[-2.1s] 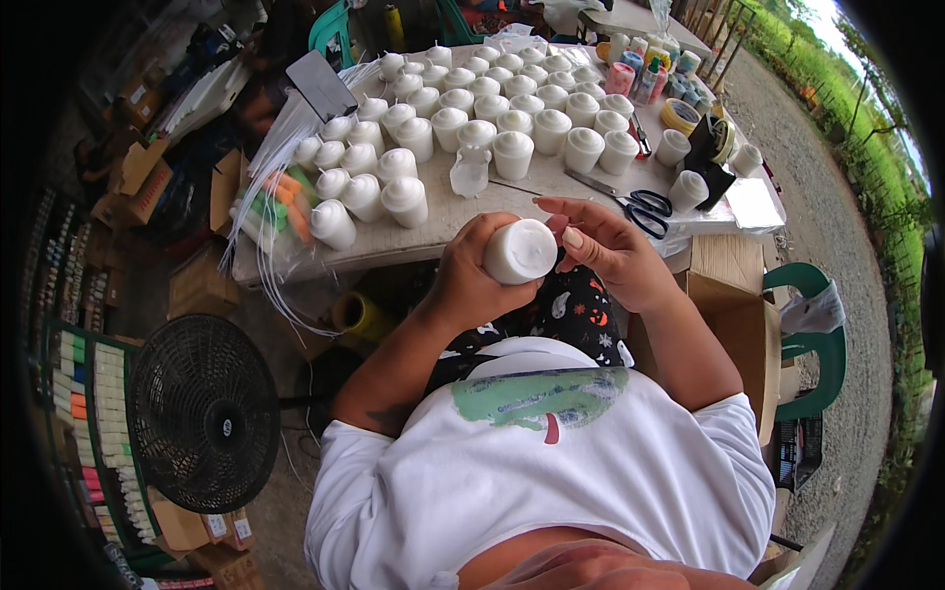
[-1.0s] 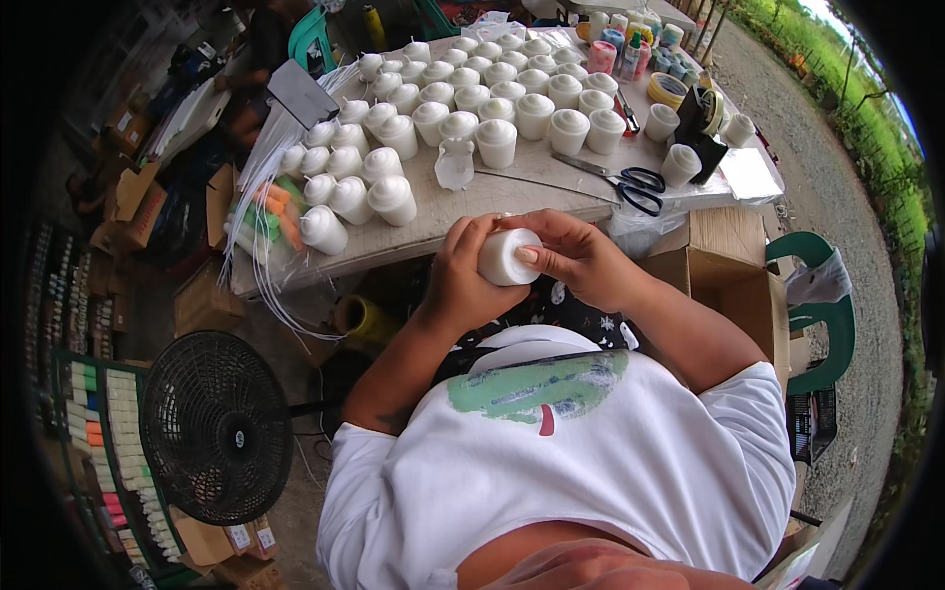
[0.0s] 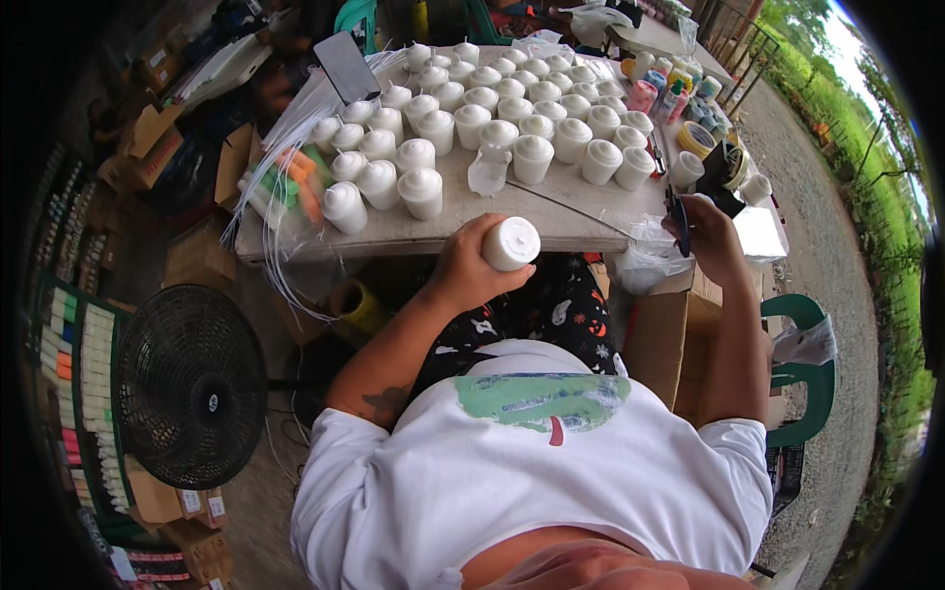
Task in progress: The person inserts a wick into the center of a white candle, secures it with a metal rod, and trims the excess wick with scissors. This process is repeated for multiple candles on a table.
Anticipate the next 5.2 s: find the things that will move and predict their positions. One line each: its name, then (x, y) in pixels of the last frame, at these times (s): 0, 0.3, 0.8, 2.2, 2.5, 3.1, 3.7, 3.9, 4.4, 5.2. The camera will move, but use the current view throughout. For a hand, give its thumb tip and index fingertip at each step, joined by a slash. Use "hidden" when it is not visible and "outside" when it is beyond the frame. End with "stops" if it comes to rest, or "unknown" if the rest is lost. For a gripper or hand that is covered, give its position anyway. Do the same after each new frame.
white candle: (511, 243) (523, 242) (530, 240) (451, 170) (446, 176) (446, 187) (451, 188) (456, 187) (455, 189) (498, 235)
dark-handled scissors: (678, 218) (718, 249) (665, 239) (581, 297) (551, 270) (546, 262) (544, 263) (543, 261) (556, 268) (638, 215)
long white wick string: hidden hidden hidden (503, 240) (506, 242) (514, 250) (515, 250) (518, 254) (511, 249) hidden
left hand: (530, 269)/(513, 228) (533, 262)/(524, 217) (538, 266)/(529, 219) (429, 155)/(476, 149) (415, 165)/(469, 151) (401, 177)/(486, 158) (406, 180)/(497, 171) (409, 179)/(499, 177) (405, 182)/(491, 186) (478, 220)/(518, 226)
right hand: (674, 228)/(674, 208) (641, 274)/(661, 241) (615, 279)/(638, 235) (607, 343)/(568, 333) (574, 289)/(537, 310) (551, 287)/(538, 301) (541, 290)/(534, 292) (536, 291)/(530, 288) (552, 290)/(558, 292) (502, 305)/(522, 229)

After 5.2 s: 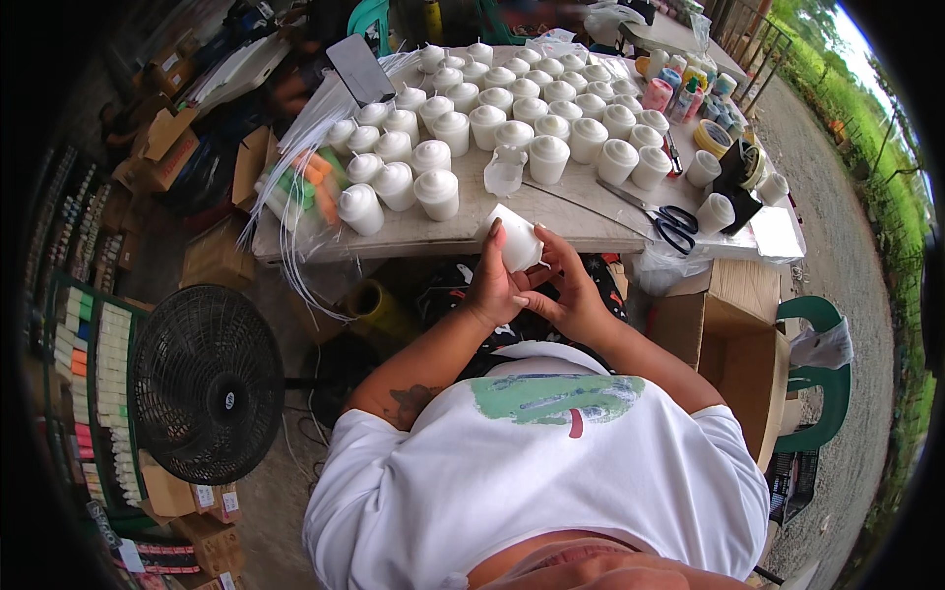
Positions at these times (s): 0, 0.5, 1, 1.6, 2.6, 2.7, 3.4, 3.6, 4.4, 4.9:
white candle: (512, 237) (514, 230) (432, 232) (395, 203) stops
long white wick string: hidden hidden (434, 306) (418, 283) (545, 287) (545, 278) (549, 309) (558, 317) (583, 278) (595, 292)
left hand: (493, 223)/(533, 228) (505, 256)/(509, 219) (443, 320)/(440, 294) (397, 275)/(391, 268) (283, 281)/(289, 275) (279, 280)/(286, 274) (327, 302)/(331, 302) (335, 301)/(338, 301) (430, 276)/(428, 268) (386, 265)/(391, 257)
right hand: (517, 308)/(537, 231) (529, 250)/(523, 230) (445, 260)/(428, 205) (442, 306)/(418, 289) (765, 296)/(764, 292) (775, 292)/(774, 284) (770, 252)/(762, 241) (763, 247)/(755, 231) (753, 258)/(746, 241) (818, 285)/(818, 272)

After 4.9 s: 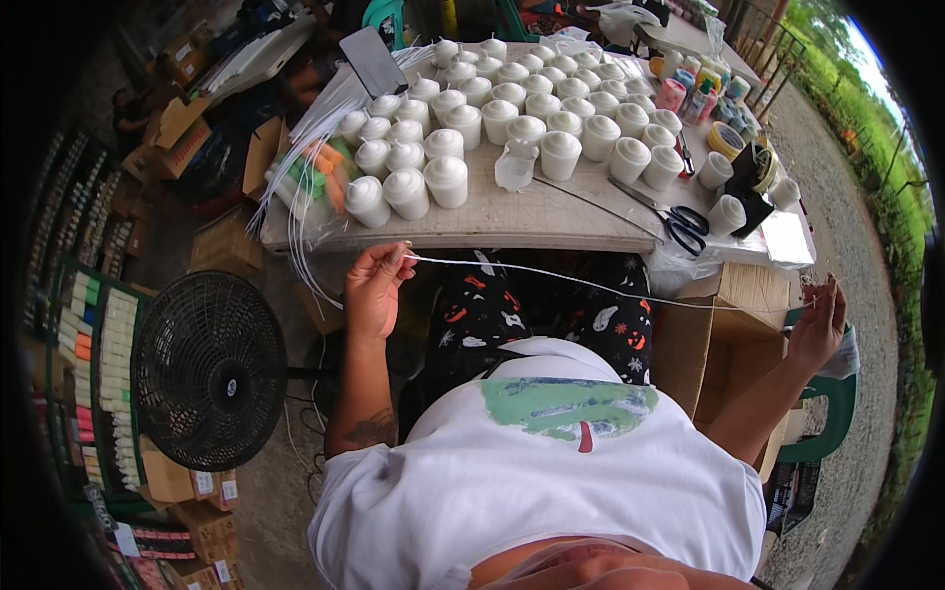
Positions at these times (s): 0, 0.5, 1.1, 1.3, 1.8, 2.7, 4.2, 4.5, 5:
long white wick string: (605, 289) (599, 341) (610, 318) (621, 325) (618, 325) (620, 325) (596, 273) (599, 286) (638, 218)
white candle: (443, 145) (443, 145) (443, 145) (451, 141) (443, 115) (469, 228) (474, 187) stops
left hand: (396, 254)/(401, 245) (417, 296)/(409, 280) (452, 165)/(437, 148) (464, 147)/(435, 125) (453, 122)/(434, 110) (485, 211)/(467, 197) (588, 288)/(591, 276) (589, 289)/(587, 293) (638, 246)/(657, 221)
right hand: (828, 294)/(828, 281) (773, 277)/(770, 265) (818, 285)/(822, 273) (817, 304)/(819, 300) (805, 290)/(806, 286) (810, 294)/(811, 287) (599, 292)/(600, 279) (608, 298)/(606, 283) (628, 207)/(624, 189)

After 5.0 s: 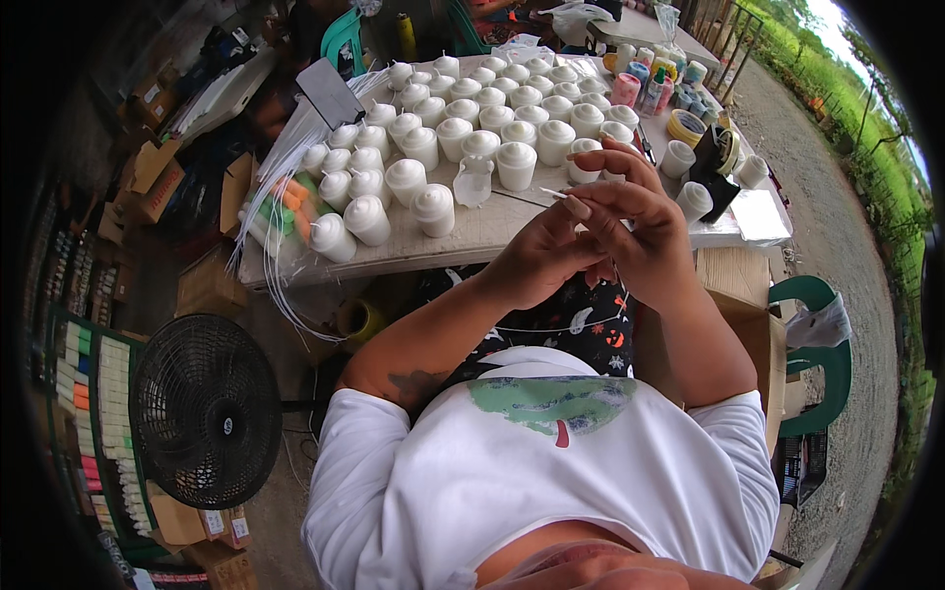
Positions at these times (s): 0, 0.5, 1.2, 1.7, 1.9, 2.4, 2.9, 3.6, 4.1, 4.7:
long white wick string: (591, 221) (569, 251) (550, 252) (552, 251) (553, 252) (553, 238) (547, 248) (546, 271) (555, 274) (547, 251)
left hand: (595, 249)/(611, 221) (558, 247)/(553, 237) (538, 245)/(564, 236) (541, 240)/(551, 245) (549, 242)/(555, 245) (543, 236)/(540, 236) (521, 246)/(528, 255) (542, 258)/(540, 238) (540, 248)/(534, 220) (539, 244)/(540, 240)
right hand: (579, 212)/(573, 196) (581, 254)/(577, 247) (556, 268)/(557, 252) (566, 258)/(545, 245) (564, 258)/(546, 247) (562, 260)/(560, 239) (573, 267)/(565, 244) (552, 262)/(548, 255) (549, 255)/(541, 248) (553, 258)/(551, 246)

